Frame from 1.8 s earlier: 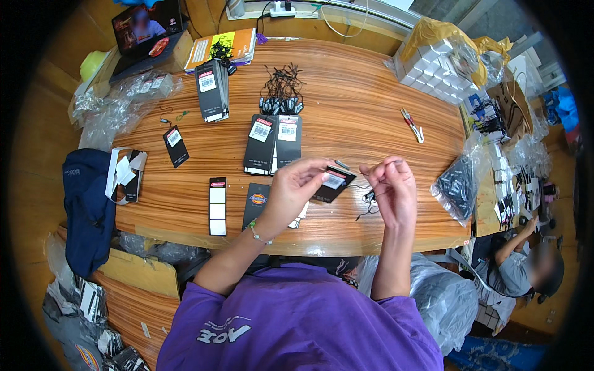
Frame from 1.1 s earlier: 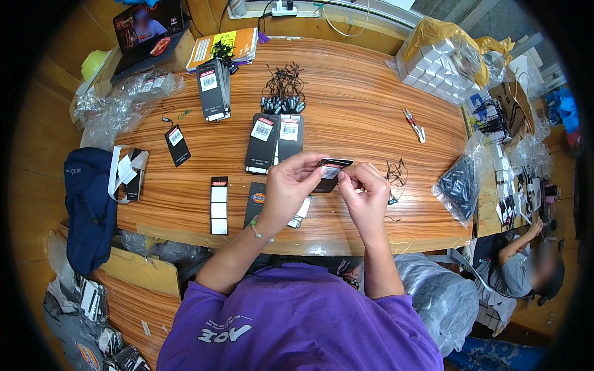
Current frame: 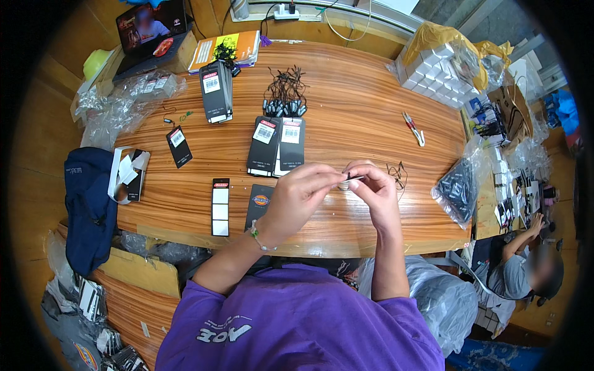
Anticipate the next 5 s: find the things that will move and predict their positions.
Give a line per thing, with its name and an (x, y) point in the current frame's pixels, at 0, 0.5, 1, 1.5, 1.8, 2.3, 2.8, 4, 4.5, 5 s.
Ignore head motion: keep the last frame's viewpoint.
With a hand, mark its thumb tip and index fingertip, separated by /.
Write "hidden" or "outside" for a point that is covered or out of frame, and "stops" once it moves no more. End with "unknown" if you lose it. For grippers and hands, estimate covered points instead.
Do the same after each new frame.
black hang tag with barcode label: (349, 180) (338, 174) (322, 202) (370, 166) (363, 173) (351, 186) (339, 199) (327, 201) (324, 195) (320, 189)
black string with plastic seal: (348, 176) (343, 173) (354, 170) (389, 169) (395, 150) (342, 183) (345, 180) (359, 175) (361, 170) (355, 186)
narrow tag with three white panels: (220, 207) (220, 207) (220, 207) (220, 207) (219, 207) (286, 185) (325, 180) (315, 182) (320, 172) (312, 190)
left hand: (331, 185)/(342, 176) (322, 183)/(336, 174) (318, 188)/(327, 169) (218, 197)/(212, 174) (220, 203)/(216, 173) (291, 172)/(288, 162) (323, 180)/(328, 166) (323, 185)/(321, 172) (308, 177)/(313, 167) (330, 192)/(323, 178)
right hand: (349, 183)/(348, 176) (348, 167)/(346, 170) (406, 142)/(400, 142) (411, 153)/(411, 139) (398, 153)/(401, 134) (339, 179)/(343, 155) (341, 175)/(350, 150) (397, 154)/(386, 155) (410, 151)/(399, 153) (397, 157)/(389, 162)

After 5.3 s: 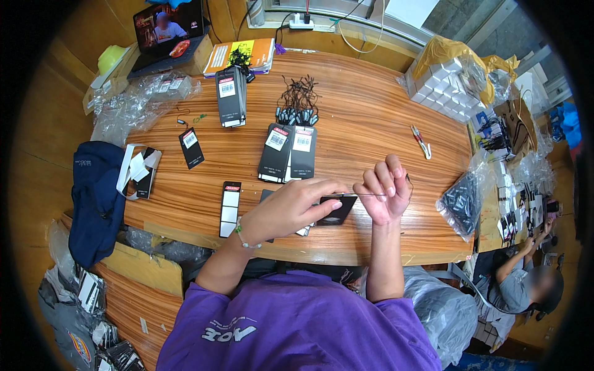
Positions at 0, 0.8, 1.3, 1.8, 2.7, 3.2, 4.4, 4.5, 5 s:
black hang tag with barcode label: (336, 210) (341, 203) (332, 198) (336, 182) (326, 217) (317, 203) (318, 207) (309, 203) (278, 150)
black string with plastic seal: (366, 195) (358, 178) (365, 176) (343, 183) (338, 194) (338, 198) (354, 170) (349, 158) (312, 84)
left hand: (339, 208)/(342, 192) (345, 197)/(349, 175) (334, 191)/(335, 182) (331, 189)/(333, 177) (331, 198)/(326, 187) (333, 202)/(322, 199) (328, 197)/(328, 164) (317, 192)/(327, 171) (282, 139)/(281, 125)
right hand: (406, 169)/(398, 176) (402, 170)/(391, 168) (414, 166)/(408, 154) (354, 190)/(361, 167) (345, 198)/(347, 176) (344, 197)/(348, 185) (363, 152)/(351, 160) (369, 128)/(357, 141) (340, 38)/(332, 44)

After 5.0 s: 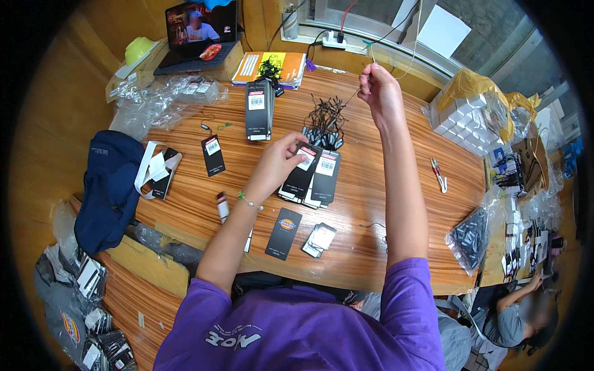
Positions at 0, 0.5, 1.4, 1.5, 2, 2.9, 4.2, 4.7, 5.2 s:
black string with plastic seal: (342, 109) (326, 120) hidden hidden hidden hidden hidden hidden hidden
narrow tag with three white panels: (224, 209) (224, 209) (199, 224) (230, 224) (236, 224) (248, 223) stops
black hang tag with colorful logo: (283, 234) (283, 234) (283, 234) (283, 234) (283, 236) (282, 234) (351, 258) (333, 247) (335, 265)
small barcode tag with red stripe: (323, 237) (323, 237) (323, 237) (323, 237) (324, 236) (322, 238) (348, 254) (335, 245) (337, 262)
black string with plastic seal: hidden hidden hidden hidden hidden hidden (381, 237) (371, 230) (378, 233)
left hand: (305, 160)/(305, 145) (211, 186)/(202, 169) (194, 215)/(185, 192) (230, 219)/(226, 194) (284, 243)/(289, 212) (284, 226)/(288, 212) (348, 249)/(354, 249) (334, 240)/(340, 238) (335, 256)/(342, 254)
right hand: (373, 66)/(366, 71) (342, 84)/(336, 89) (392, 204)/(386, 199) (363, 222)/(360, 218) (328, 241)/(335, 227) (329, 236)/(328, 228) (378, 237)/(381, 234) (415, 228)/(412, 222) (421, 221)/(422, 213)

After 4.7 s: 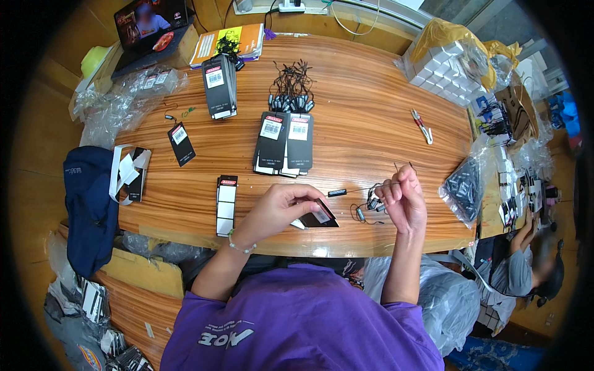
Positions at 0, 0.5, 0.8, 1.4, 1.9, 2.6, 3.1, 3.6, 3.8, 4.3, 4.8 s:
narrow tag with three white panels: (226, 205) (226, 205) (226, 205) (226, 205) (226, 205) (226, 205) (226, 205) (225, 206) (223, 202) (287, 142) (292, 134)
black hang tag with colorful logo: (318, 215) (324, 234) (294, 180) (300, 170) (310, 170) (297, 166) (327, 160) (336, 161) (338, 148) (315, 176) (298, 164)
small barcode tag with red stripe: (321, 212) (327, 231) (294, 175) (298, 171) hidden hidden hidden hidden hidden hidden hidden
black string with plastic seal: (357, 190) (365, 192) (365, 182) (310, 173) (314, 193) (336, 175) (348, 155) (353, 130) (338, 122) (308, 127) (313, 133)
left hand: (319, 207)/(326, 204) (323, 224)/(331, 221) (288, 176)/(288, 160) (293, 175)/(295, 161) (304, 185)/(307, 168) (309, 194)/(320, 189) (284, 179)/(279, 145) (228, 200)/(222, 172) (223, 190)/(218, 172) (289, 140)/(285, 125) (292, 143)/(289, 124)
right hand: (405, 182)/(401, 176) (411, 174)/(411, 165) (368, 174)/(368, 168) (311, 177)/(315, 175) (316, 172)/(320, 170) (339, 163)/(335, 168) (383, 108)/(377, 97) (365, 97)/(366, 76) (342, 108)/(341, 84) (305, 131)/(309, 111) (314, 131)/(321, 109)

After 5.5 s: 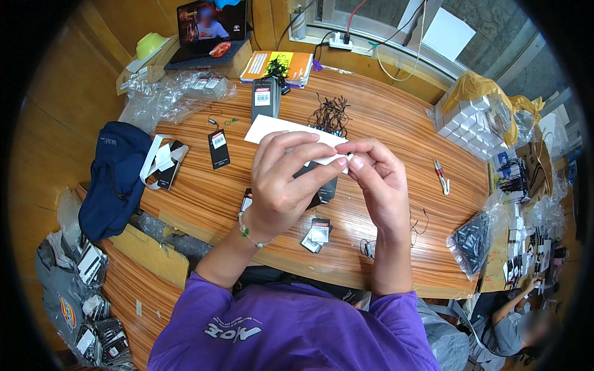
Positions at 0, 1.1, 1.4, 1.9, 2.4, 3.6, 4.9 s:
narrow tag with three white panels: (295, 138) (339, 196) (340, 214) hidden hidden hidden hidden
black hang tag with colorful logo: (320, 187) (338, 206) (317, 203) (330, 197) (332, 190) (320, 191) (321, 184)
small barcode tag with red stripe: hidden (346, 195) (336, 193) (336, 192) (332, 189) hidden (324, 176)
black string with plastic seal: (350, 158) (359, 184) (356, 190) (357, 177) (335, 173) (324, 174) (330, 141)
left hand: (326, 173)/(342, 162) (333, 206)/(344, 173) (313, 187)/(342, 176) (334, 193)/(331, 183) (322, 177)/(317, 167) (315, 173)/(316, 168) (324, 175)/(315, 153)
right hand: (353, 158)/(342, 150) (410, 142)/(399, 139) (400, 146)/(387, 144) (410, 151)/(396, 145) (350, 166)/(354, 147) (328, 181)/(334, 164) (340, 142)/(325, 162)

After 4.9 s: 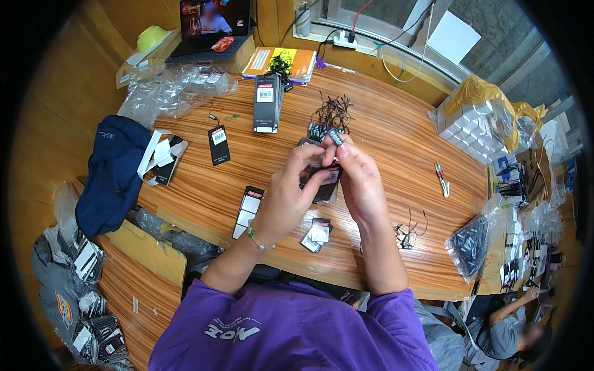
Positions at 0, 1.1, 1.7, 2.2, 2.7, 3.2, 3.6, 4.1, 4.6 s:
black hang tag with colorful logo: (325, 184) (318, 215) (327, 178) stops
small barcode tag with red stripe: (329, 176) (318, 202) (330, 165) (330, 161) stops
black string with plastic seal: (335, 141) (337, 159) (373, 115) (357, 105) (340, 120) hidden hidden hidden hidden
small barcode tag with red stripe: (320, 231) (320, 231) (320, 231) (320, 231) (320, 231) (319, 228) (315, 231) (311, 234) (306, 235)
left hand: (328, 175)/(319, 152) (319, 193)/(321, 178) (331, 157)/(334, 148) (331, 154)/(332, 142) (267, 196)/(266, 177) (253, 213)/(258, 181) (252, 204)/(251, 173) (178, 169)/(164, 157) (181, 164)/(169, 148)
right hand: (346, 143)/(330, 162) (356, 139)/(336, 140) (411, 72)/(401, 70) (369, 75)/(360, 76) (352, 101)/(350, 99) (326, 238)/(332, 217) (324, 239)/(331, 217) (334, 231)/(335, 216) (318, 238)/(319, 222)

